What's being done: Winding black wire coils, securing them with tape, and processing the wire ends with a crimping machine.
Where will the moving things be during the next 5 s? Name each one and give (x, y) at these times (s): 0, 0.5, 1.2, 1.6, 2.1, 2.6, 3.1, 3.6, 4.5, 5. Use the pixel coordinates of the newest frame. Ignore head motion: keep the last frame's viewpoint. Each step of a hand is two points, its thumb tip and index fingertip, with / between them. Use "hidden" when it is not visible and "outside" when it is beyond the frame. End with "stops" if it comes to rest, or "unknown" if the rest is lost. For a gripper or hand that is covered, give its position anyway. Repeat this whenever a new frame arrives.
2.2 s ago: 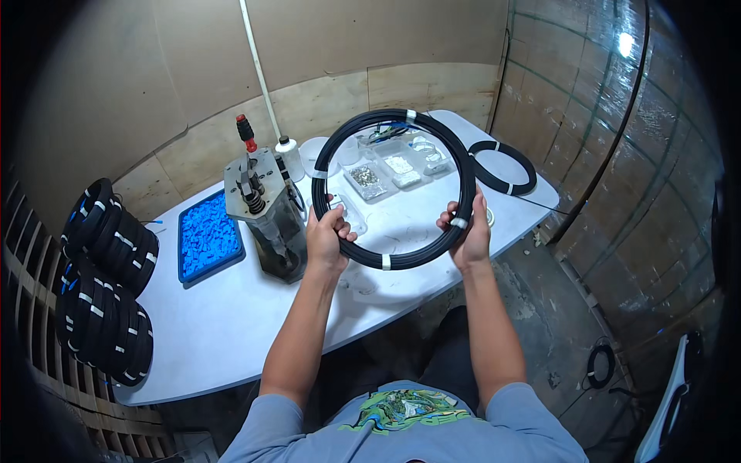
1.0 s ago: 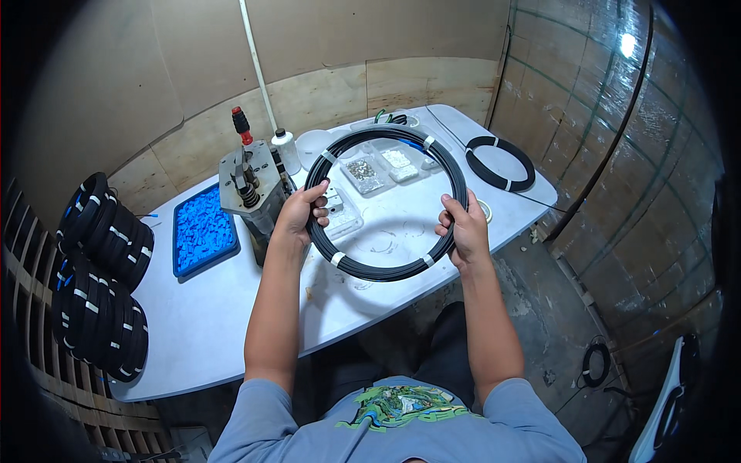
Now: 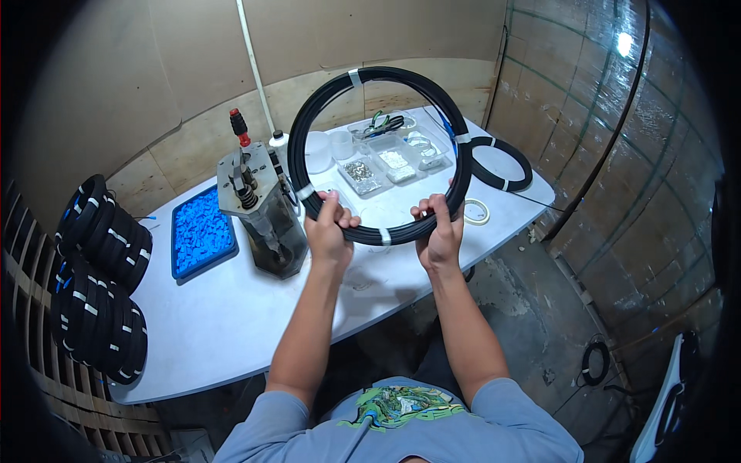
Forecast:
black wire coil with white tape: (380, 156) (379, 197) (380, 205) (388, 200) (385, 191) (384, 187) (381, 209) (381, 204) (385, 195) (393, 173)
left hand: (332, 193)/(327, 196) (321, 184)/(316, 193) (326, 191)/(326, 181) (325, 197)/(328, 177) (288, 176)/(316, 159) (324, 201)/(320, 193) (321, 193)/(321, 191) (323, 196)/(316, 164) (300, 167)/(307, 159) (345, 213)/(334, 199)
right hand: (440, 197)/(449, 178) (445, 183)/(445, 174) (446, 189)/(443, 189) (451, 189)/(455, 176) (451, 202)/(449, 190) (466, 194)/(448, 195) (460, 187)/(450, 188) (462, 197)/(447, 202) (447, 206)/(447, 190) (459, 206)/(456, 188)

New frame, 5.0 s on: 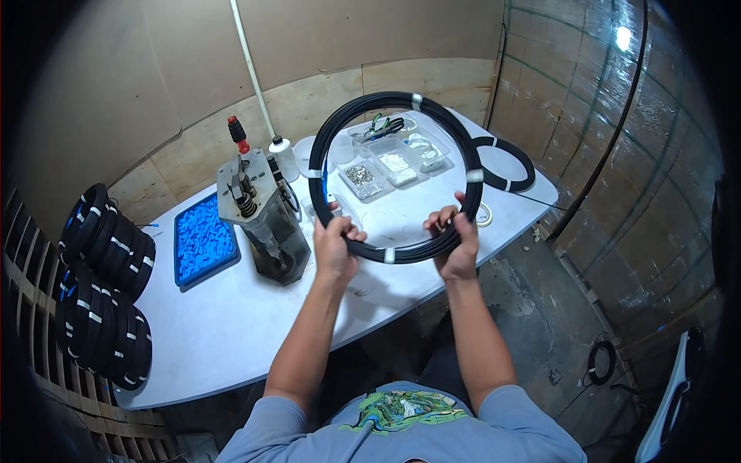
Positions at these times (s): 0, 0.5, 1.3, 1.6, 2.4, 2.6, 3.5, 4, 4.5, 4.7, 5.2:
black wire coil with white tape: (396, 177) (384, 206) (396, 207) (393, 211) (387, 208) (382, 205) (390, 198) (395, 230) (387, 220) (394, 213) (401, 228)
left hand: (348, 217)/(336, 203) (321, 191)/(310, 183) (298, 183)/(326, 182) (329, 207)/(325, 223) (306, 187)/(322, 204) (300, 193)/(316, 209) (329, 207)/(330, 209) (340, 215)/(333, 212) (326, 204)/(322, 208) (339, 208)/(329, 203) (307, 200)/(323, 207)
right hand: (463, 210)/(460, 191) (465, 197)/(465, 178) (494, 202)/(464, 181) (455, 208)/(454, 214) (475, 190)/(454, 199) (467, 192)/(447, 198) (452, 209)/(456, 191) (445, 191)/(435, 170) (456, 207)/(466, 187) (464, 201)/(465, 184) (496, 182)/(460, 184)

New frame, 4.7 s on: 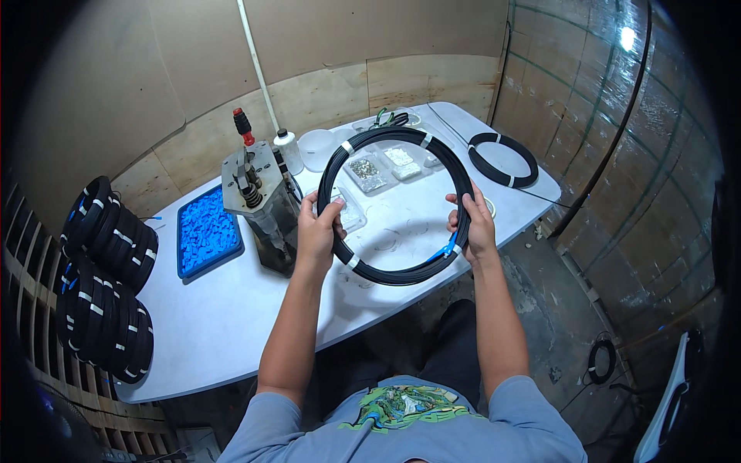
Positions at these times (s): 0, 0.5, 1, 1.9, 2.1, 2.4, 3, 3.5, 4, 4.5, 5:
black wire coil with white tape: (395, 206) (403, 222) (388, 190) (392, 205) (396, 221) (396, 222) (386, 203) (386, 205) (397, 223) (402, 238) (384, 210)
left hand: (341, 201)/(331, 196) (309, 193)/(324, 201) (307, 194)/(316, 214) (341, 214)/(335, 209) (343, 212)/(338, 205) (339, 217)/(331, 216) (324, 210)/(320, 214) (336, 206)/(332, 214) (328, 198)/(334, 205) (354, 220)/(345, 213) (324, 209)/(318, 217)
right hand: (465, 195)/(465, 178) (497, 176)/(461, 178) (453, 201)/(451, 207) (450, 200)/(445, 186) (453, 193)/(445, 178) (455, 180)/(443, 171) (460, 201)/(449, 195) (452, 202)/(448, 201) (458, 198)/(453, 187) (442, 194)/(432, 171) (450, 198)/(455, 175)

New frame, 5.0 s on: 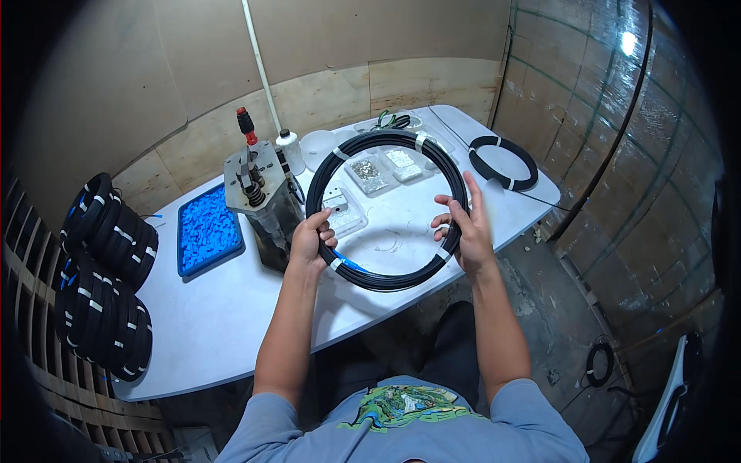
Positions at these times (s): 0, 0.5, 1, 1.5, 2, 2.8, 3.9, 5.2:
black wire coil with white tape: (388, 210) (391, 215) (407, 234) (386, 200) (379, 196) (407, 234) (388, 209) (400, 207)
left hand: (328, 208)/(322, 215) (341, 208)/(335, 215) (370, 216)/(356, 211) (328, 205)/(322, 211) (331, 214)/(323, 220) (366, 216)/(356, 212) (346, 202)/(336, 205) (335, 194)/(337, 210)
right hand: (453, 199)/(459, 177) (450, 214)/(451, 206) (455, 208)/(435, 165) (441, 196)/(443, 185) (428, 216)/(436, 204) (442, 198)/(429, 175) (442, 215)/(442, 205) (461, 201)/(457, 205)

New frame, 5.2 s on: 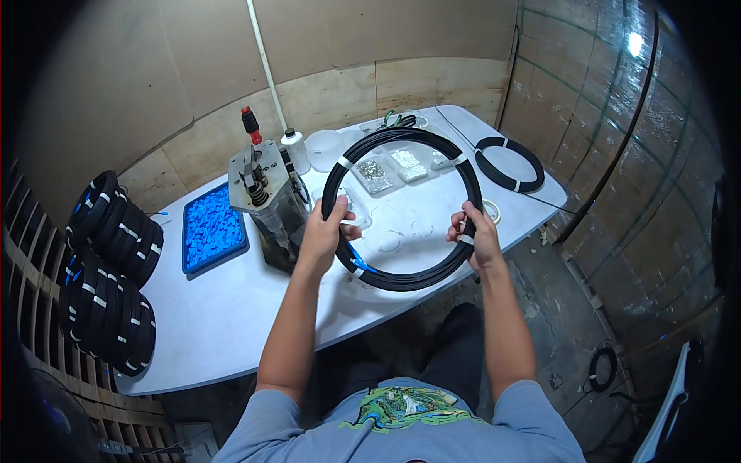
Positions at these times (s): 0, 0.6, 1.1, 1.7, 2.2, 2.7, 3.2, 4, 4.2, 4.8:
black wire coil with white tape: (402, 208) (385, 208) (303, 215) (184, 317) (135, 352) (57, 297) (72, 291) stops
left hand: (336, 195)/(338, 211) (295, 187)/(321, 185) (273, 276)/(257, 269) (150, 367)/(133, 348) (134, 401)/(107, 389) (48, 334)/(45, 326) (53, 319)/(61, 310) (55, 319)/(62, 310) (55, 320)/(61, 311) (55, 321)/(57, 316)
right hand: (464, 203)/(459, 207) (442, 232)/(448, 227) (396, 239)/(376, 224) (242, 274)/(238, 256) (159, 308)/(160, 269) (59, 243)/(67, 220) (70, 248)/(83, 226) stops

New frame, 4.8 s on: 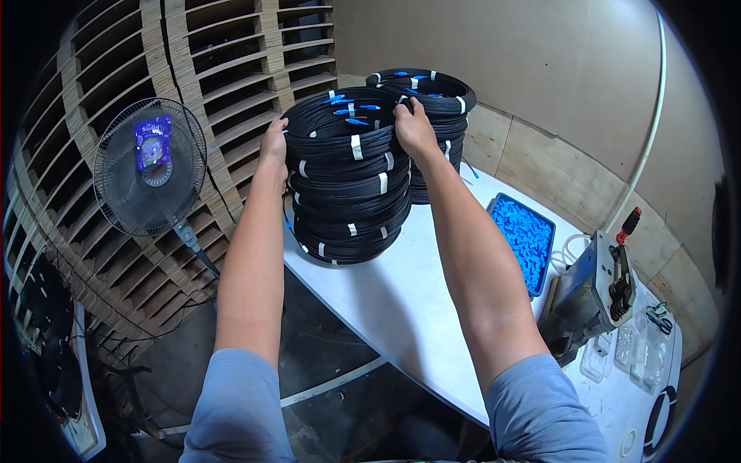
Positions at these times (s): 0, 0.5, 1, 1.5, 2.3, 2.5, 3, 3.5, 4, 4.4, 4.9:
black wire coil with white tape: (344, 125) (346, 124) (363, 122) stops
left hand: (284, 119)/(288, 117) (287, 118)/(282, 113) (386, 120)/(389, 115) (658, 379)/(664, 369) (663, 412)/(662, 407) (655, 407)/(651, 404) (655, 404)/(650, 392) (652, 404)/(654, 392) (659, 417)/(665, 392) (664, 413)/(663, 407) (673, 400)/(669, 398)
right hand: (399, 106)/(416, 99) (401, 106)/(417, 98) (459, 173)/(461, 166) (658, 413)/(668, 401) unknown

